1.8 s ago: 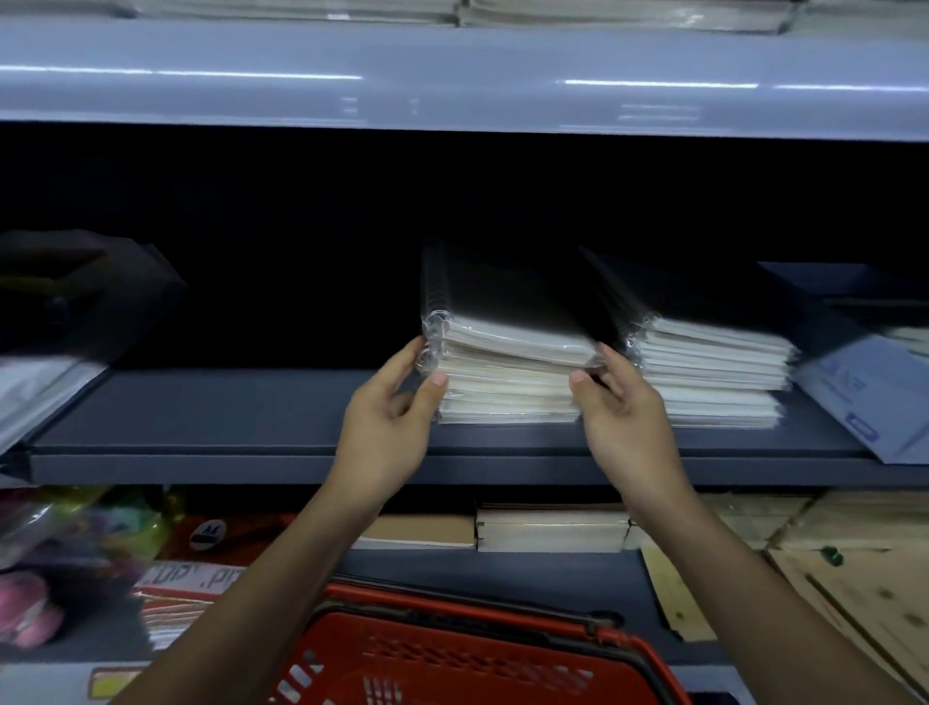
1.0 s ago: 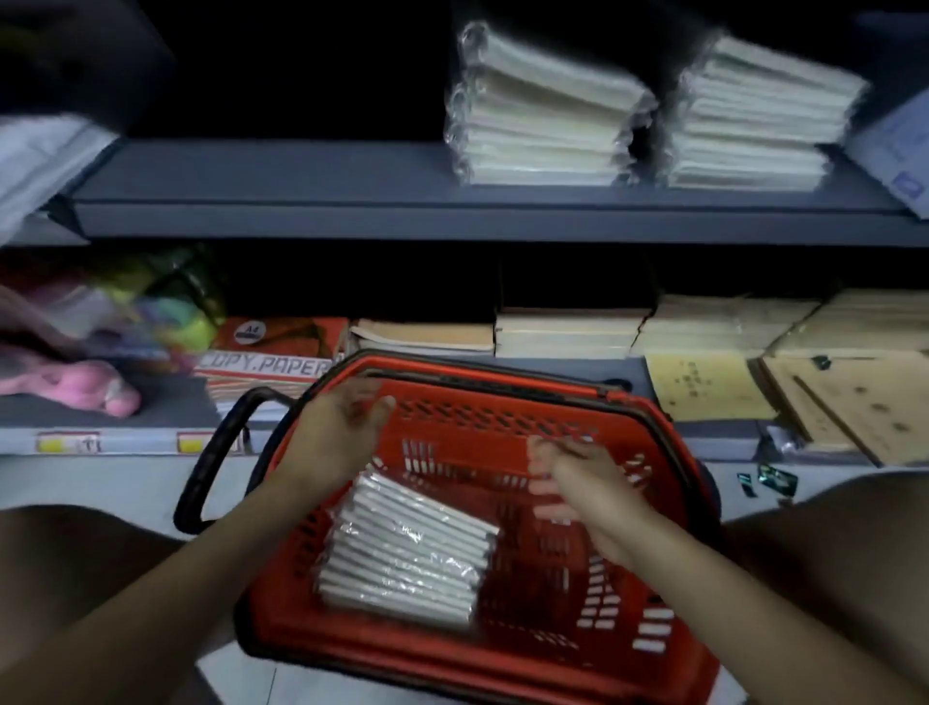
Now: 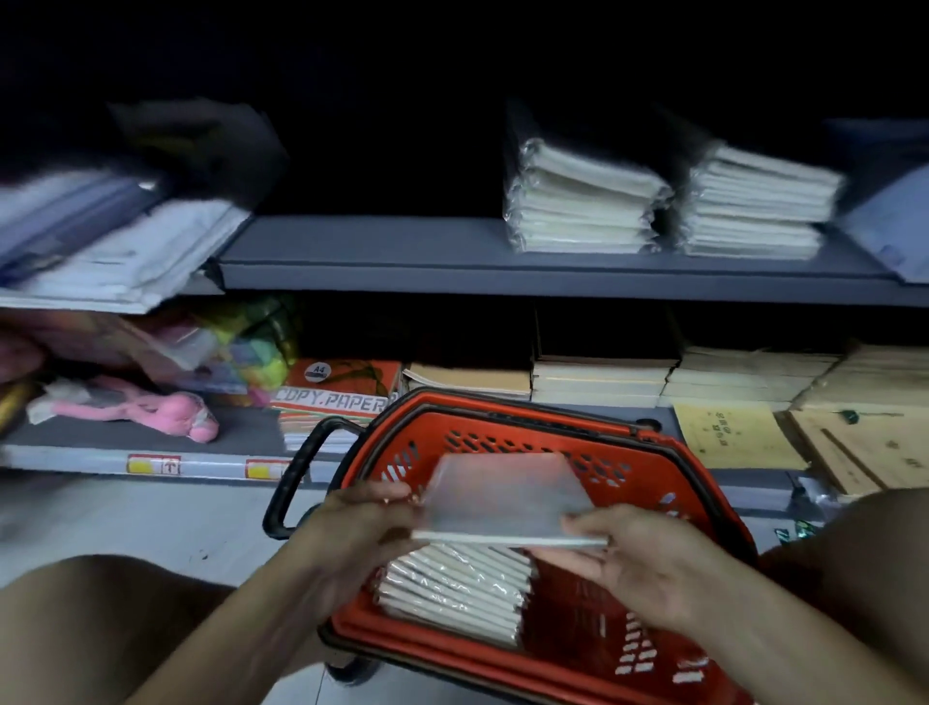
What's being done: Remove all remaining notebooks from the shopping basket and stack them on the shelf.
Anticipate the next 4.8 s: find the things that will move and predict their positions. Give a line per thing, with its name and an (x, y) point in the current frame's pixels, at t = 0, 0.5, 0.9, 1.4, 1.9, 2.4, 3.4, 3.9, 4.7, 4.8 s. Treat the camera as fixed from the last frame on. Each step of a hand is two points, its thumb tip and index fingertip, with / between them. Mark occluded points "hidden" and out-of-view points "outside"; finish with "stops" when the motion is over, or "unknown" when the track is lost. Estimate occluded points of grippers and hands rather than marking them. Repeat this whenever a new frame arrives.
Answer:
white spiral notebook in plastic wrap: (504, 499) (393, 372) (381, 265) (390, 233) (397, 202) (395, 203) (395, 203) (395, 203) hidden hidden
white spiral notebook in plastic wrap: hidden hidden hidden hidden hidden (417, 447) (467, 515) (470, 502) (354, 265) (350, 249)
left hand: (426, 518)/(422, 499) (287, 488)/(291, 412) (282, 332)/(280, 279) (314, 292)/(289, 260) (327, 223)/(310, 205) (323, 239)/(310, 220) (443, 492)/(425, 502) (416, 489)/(409, 483) (238, 325)/(266, 282) (239, 308)/(265, 256)
right hand: (553, 532)/(542, 517) (481, 458)/(456, 397) (458, 312)/(439, 294) (439, 283)/(461, 261) (442, 223)/(452, 224) (446, 238)/(454, 230) (490, 525)/(503, 539) (514, 526)/(526, 516) (439, 316)/(465, 259) (434, 294)/(459, 239)

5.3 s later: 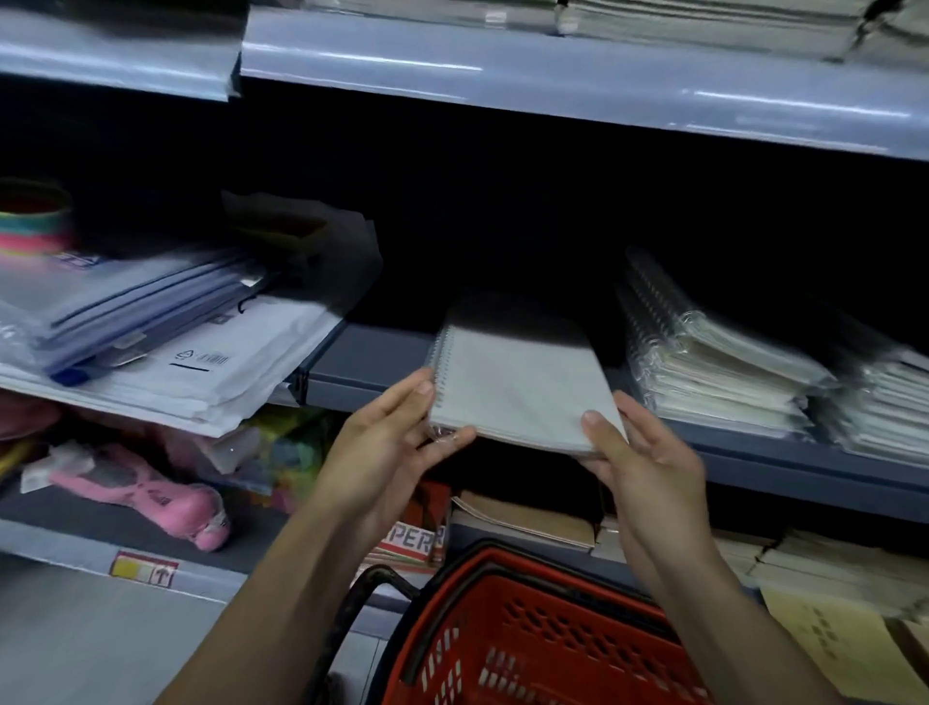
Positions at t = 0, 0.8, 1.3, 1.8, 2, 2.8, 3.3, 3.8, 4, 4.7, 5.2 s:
white spiral notebook in plastic wrap: (520, 374) (505, 342) (503, 338) (503, 338) (503, 338) (503, 338) (503, 338) (503, 338) (503, 338) hidden hidden
white spiral notebook in plastic wrap: hidden hidden hidden outside outside outside outside (553, 623) (558, 636) (524, 407) (507, 365)
left hand: (434, 386)/(444, 366) (454, 371)/(418, 345) (463, 372)/(430, 344) (528, 587)/(525, 580) outside outside outside (428, 611)/(475, 591) outside/(433, 602) (417, 445)/(431, 408) (417, 420)/(404, 385)
right hand: (588, 418)/(610, 392) (587, 394)/(581, 399) (596, 389)/(594, 382) (581, 641)/(579, 656) outside outside outside (703, 702)/(661, 649) outside/(696, 602) (625, 466)/(638, 409) (564, 441)/(588, 403)

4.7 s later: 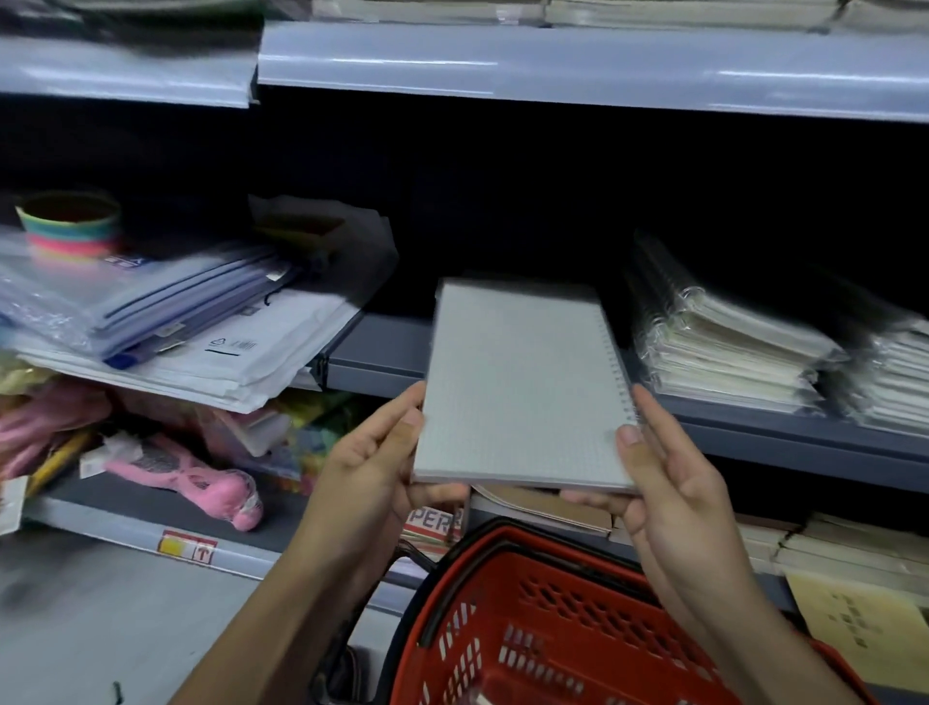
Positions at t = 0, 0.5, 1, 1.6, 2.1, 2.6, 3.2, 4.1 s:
white spiral notebook in plastic wrap: (525, 382) (512, 346) (511, 311) stops
white spiral notebook in plastic wrap: hidden hidden hidden outside outside outside outside (576, 577)
left hand: (422, 413)/(437, 382) (424, 395)/(413, 364) (439, 335)/(434, 325) (470, 410)/(462, 392) (528, 654)/(523, 642) (531, 698)/outside (518, 699)/(525, 685) (461, 546)/(493, 530)
right hand: (619, 432)/(635, 381) (564, 413)/(590, 380) (560, 342)/(578, 338) (594, 425)/(591, 424) outside outside outside (750, 700)/(731, 604)

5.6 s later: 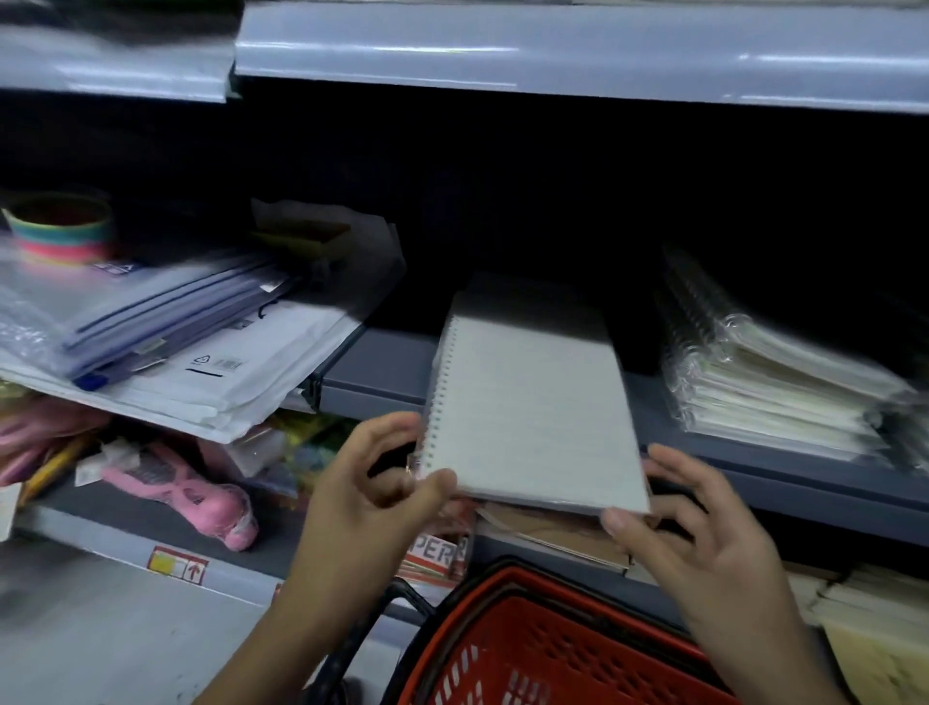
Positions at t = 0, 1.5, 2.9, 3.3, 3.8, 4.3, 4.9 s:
white spiral notebook in plastic wrap: (533, 400) (523, 337) (523, 337) (523, 337) hidden hidden hidden
white spiral notebook in plastic wrap: hidden outside outside (587, 689) (531, 479) (518, 385) (527, 349)
left hand: (443, 469)/(428, 425) (511, 448)/(480, 398) outside outside/(458, 638) (388, 506)/(411, 451) (407, 394)/(423, 381) (448, 383)/(427, 361)
right hand: (608, 519)/(636, 445) (629, 487)/(641, 449) outside outside (647, 623)/(671, 501) (596, 442)/(600, 391) (594, 420)/(622, 394)

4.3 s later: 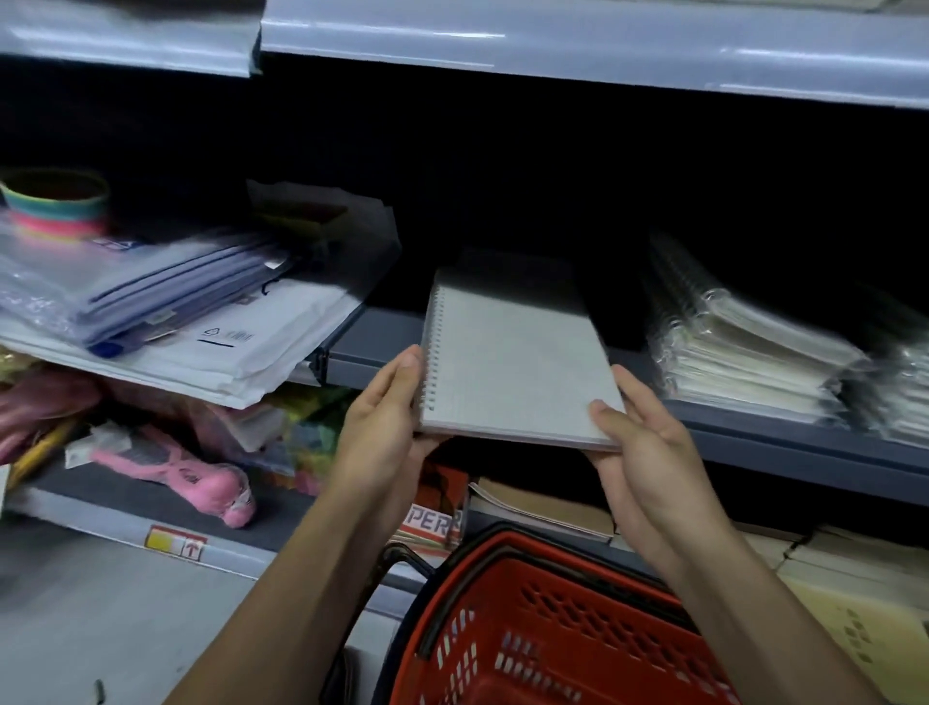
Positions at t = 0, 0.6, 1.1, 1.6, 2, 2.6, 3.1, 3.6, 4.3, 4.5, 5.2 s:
white spiral notebook in plastic wrap: (515, 356) (523, 323) (518, 296) (513, 289) (513, 289) (513, 289) (513, 289) (513, 289) (513, 289) hidden hidden
white spiral notebook in plastic wrap: outside outside outside outside outside outside outside outside (613, 493) (585, 452) (539, 345)
left hand: (416, 359)/(428, 349) (453, 350)/(433, 329) (453, 304)/(440, 292) (486, 445)/(479, 437) (518, 698)/(496, 677) outside outside outside (474, 566)/(501, 498) (461, 526)/(485, 463) (454, 400)/(439, 357)
right hand: (589, 403)/(593, 358) (587, 384)/(612, 361) (579, 332)/(597, 319) (599, 501)/(590, 475) outside outside outside outside (761, 622)/(746, 521) (705, 559)/(697, 481) (611, 418)/(638, 383)

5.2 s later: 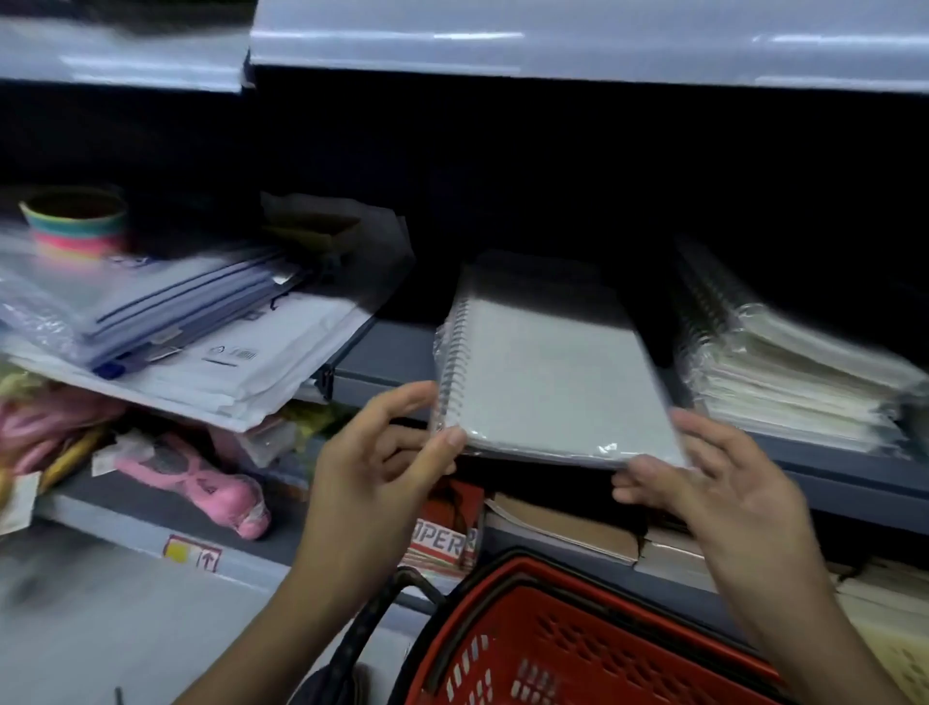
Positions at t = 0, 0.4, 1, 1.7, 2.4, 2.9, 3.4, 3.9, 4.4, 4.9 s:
white spiral notebook in plastic wrap: (549, 371) (528, 314) (521, 307) (521, 307) (521, 307) (521, 307) hidden hidden hidden hidden
white spiral notebook in plastic wrap: hidden hidden hidden outside outside outside outside (569, 325) (542, 303) (531, 286)
left hand: (454, 434)/(439, 386) (436, 328)/(433, 320) (450, 344)/(429, 319) outside outside outside outside/(469, 589) (441, 343)/(438, 324) (459, 340)/(436, 318) (460, 310)/(432, 289)
right hand: (627, 458)/(660, 413) (586, 361)/(622, 340) (605, 379)/(637, 348) outside outside outside outside/(751, 600) (625, 375)/(602, 377) (621, 377)/(618, 377) (605, 329)/(609, 335)

